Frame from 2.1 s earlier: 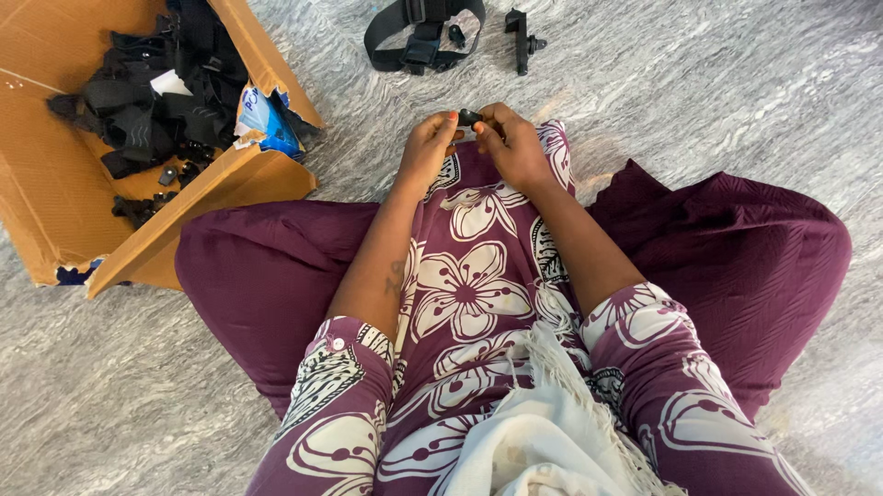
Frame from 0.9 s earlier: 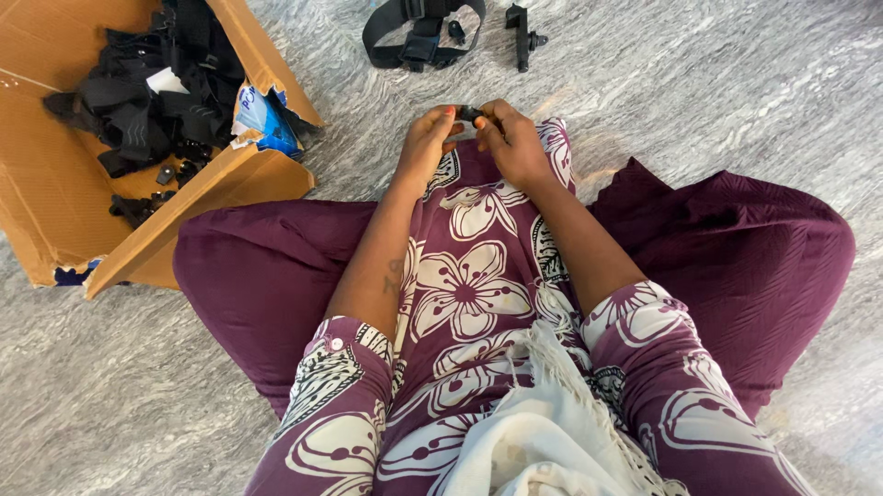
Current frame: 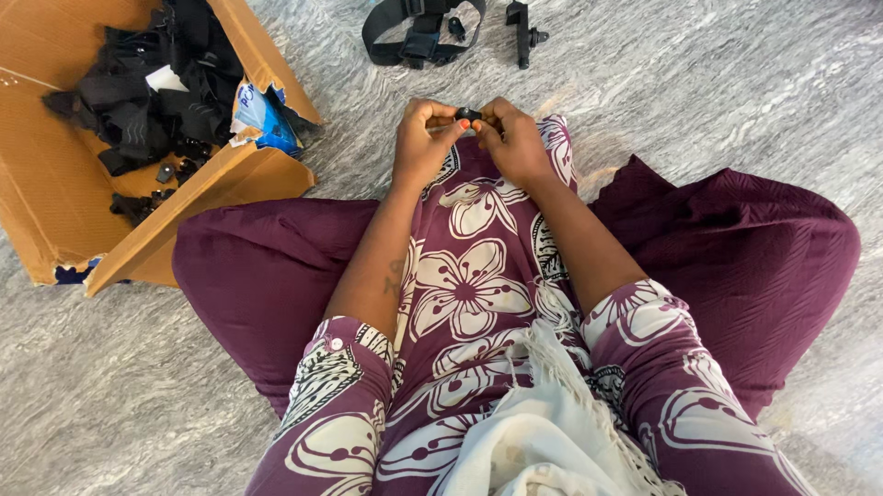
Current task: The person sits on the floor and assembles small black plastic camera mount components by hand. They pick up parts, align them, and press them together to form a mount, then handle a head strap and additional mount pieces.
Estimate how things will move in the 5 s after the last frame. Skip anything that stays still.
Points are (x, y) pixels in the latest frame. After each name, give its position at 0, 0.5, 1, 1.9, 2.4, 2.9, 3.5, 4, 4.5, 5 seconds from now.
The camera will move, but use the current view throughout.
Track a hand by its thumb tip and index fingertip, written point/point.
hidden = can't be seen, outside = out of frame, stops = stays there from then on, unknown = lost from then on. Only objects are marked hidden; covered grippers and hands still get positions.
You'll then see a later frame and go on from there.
left hand: (464, 124)/(453, 114) (449, 110)/(461, 107) (465, 122)/(458, 112) (455, 112)/(463, 113) (462, 121)/(453, 112) (451, 107)/(459, 110) (464, 126)/(452, 115) (450, 110)/(462, 118) (464, 120)/(453, 117) (443, 106)/(460, 112)

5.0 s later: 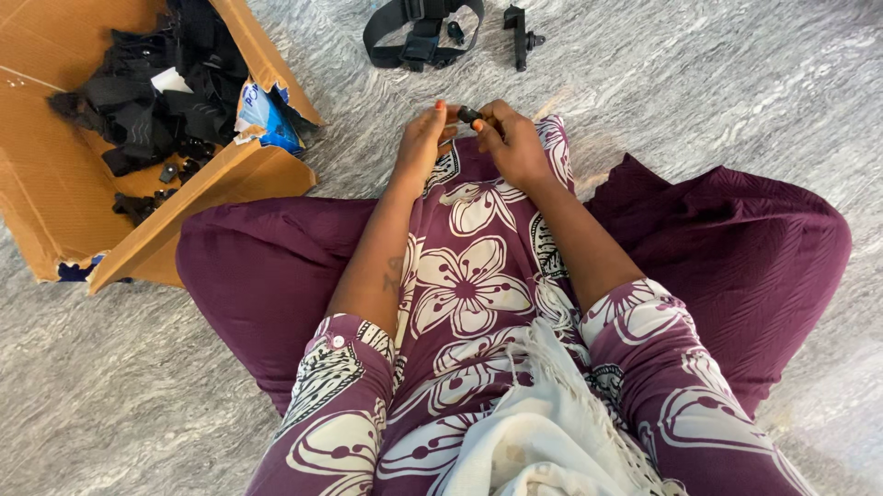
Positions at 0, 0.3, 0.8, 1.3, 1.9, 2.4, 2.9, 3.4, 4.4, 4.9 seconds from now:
left hand: (442, 104)/(459, 111) (455, 111)/(462, 116) (462, 124)/(451, 112) (450, 111)/(460, 111) (463, 121)/(452, 112) (449, 110)/(461, 117) (462, 124)/(457, 113) (454, 112)/(460, 115) (462, 121)/(451, 114) (449, 109)/(458, 117)

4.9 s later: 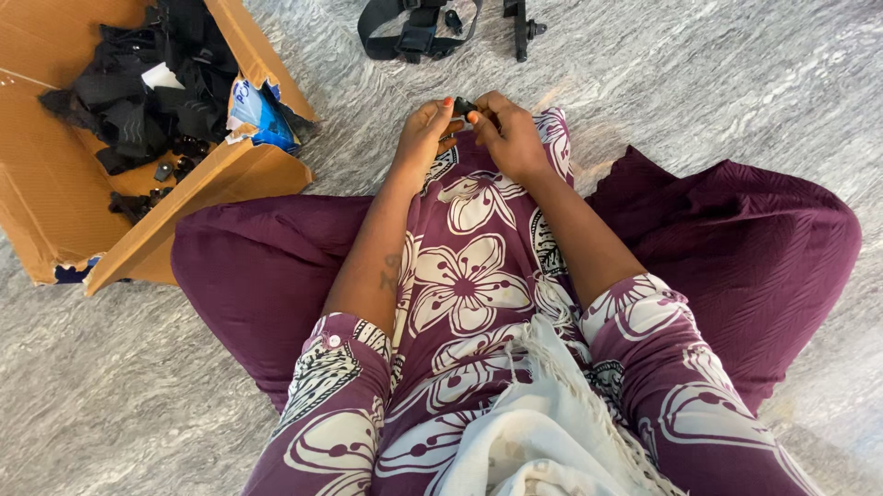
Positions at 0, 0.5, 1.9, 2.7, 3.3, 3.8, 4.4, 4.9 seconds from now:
left hand: (447, 101)/(457, 109) (461, 119)/(453, 116) (457, 121)/(453, 107) (461, 119)/(451, 101) (448, 108)/(457, 108) (459, 116)/(456, 113) (459, 122)/(444, 119) (452, 111)/(462, 111)

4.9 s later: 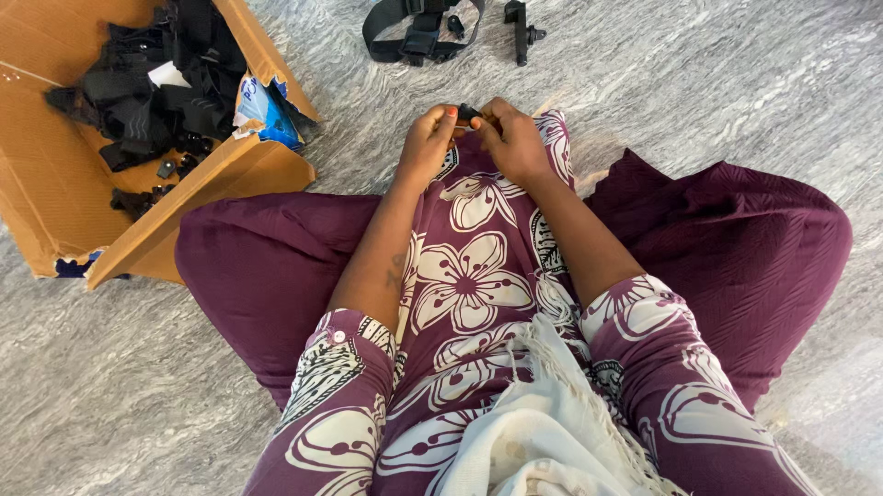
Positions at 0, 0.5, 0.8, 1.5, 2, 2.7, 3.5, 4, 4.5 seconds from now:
left hand: (454, 111)/(464, 112) (464, 120)/(454, 110) (462, 118)/(451, 111) (455, 117)/(462, 114) (464, 120)/(455, 111) (457, 114)/(449, 85) (454, 107)/(441, 78) (457, 115)/(449, 95) (463, 121)/(446, 107)

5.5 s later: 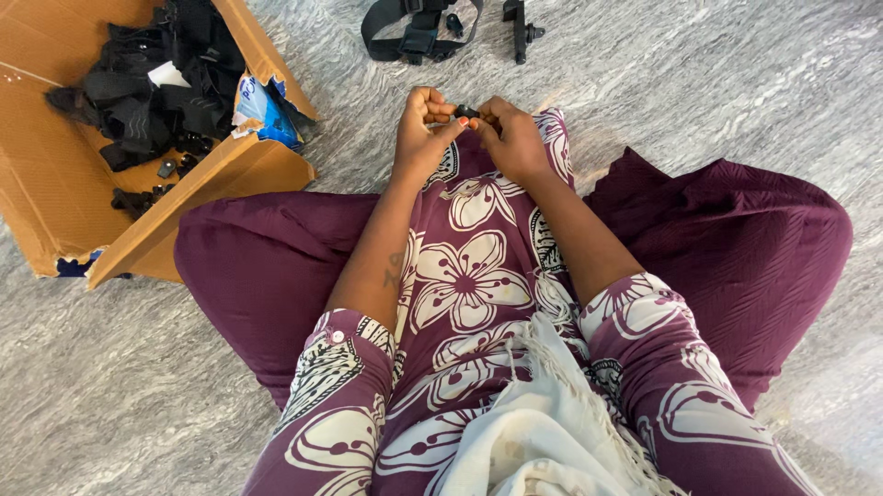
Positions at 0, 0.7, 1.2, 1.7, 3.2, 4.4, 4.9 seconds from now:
small black plastic mount piece: (465, 113) (472, 129) (490, 144) (485, 108) (488, 80) (479, 84) (477, 76)
left hand: (463, 122)/(442, 99) (457, 135)/(448, 113) (475, 147)/(462, 108) (475, 119)/(473, 104) (481, 88)/(479, 68) (477, 86)/(481, 71) (472, 81)/(476, 66)
right hand: (473, 124)/(483, 120) (477, 136)/(487, 129) (489, 153)/(499, 146) (495, 113)/(498, 98) (501, 89)/(498, 63) (483, 95)/(490, 85) (480, 91)/(488, 77)

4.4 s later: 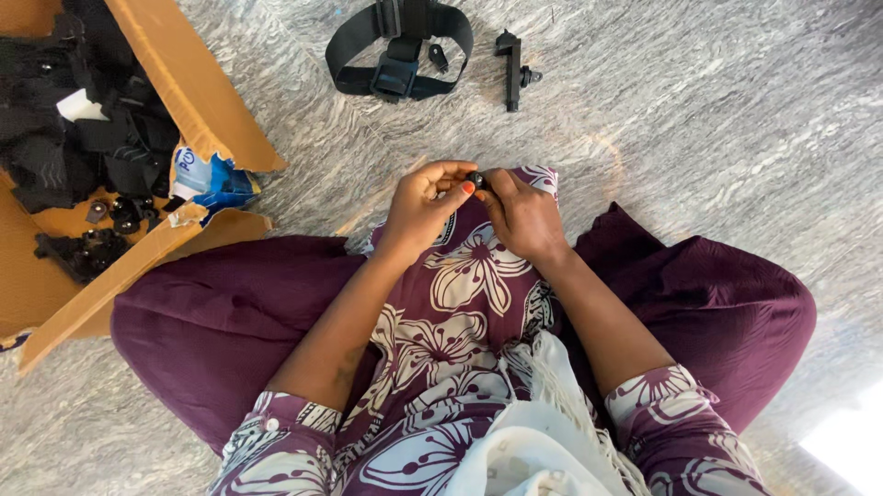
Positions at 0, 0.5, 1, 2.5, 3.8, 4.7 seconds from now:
left hand: (473, 185)/(478, 165) (469, 181)/(473, 157) (466, 179)/(474, 166) (470, 170)/(467, 151) (465, 168)/(469, 177) (473, 172)/(476, 171)

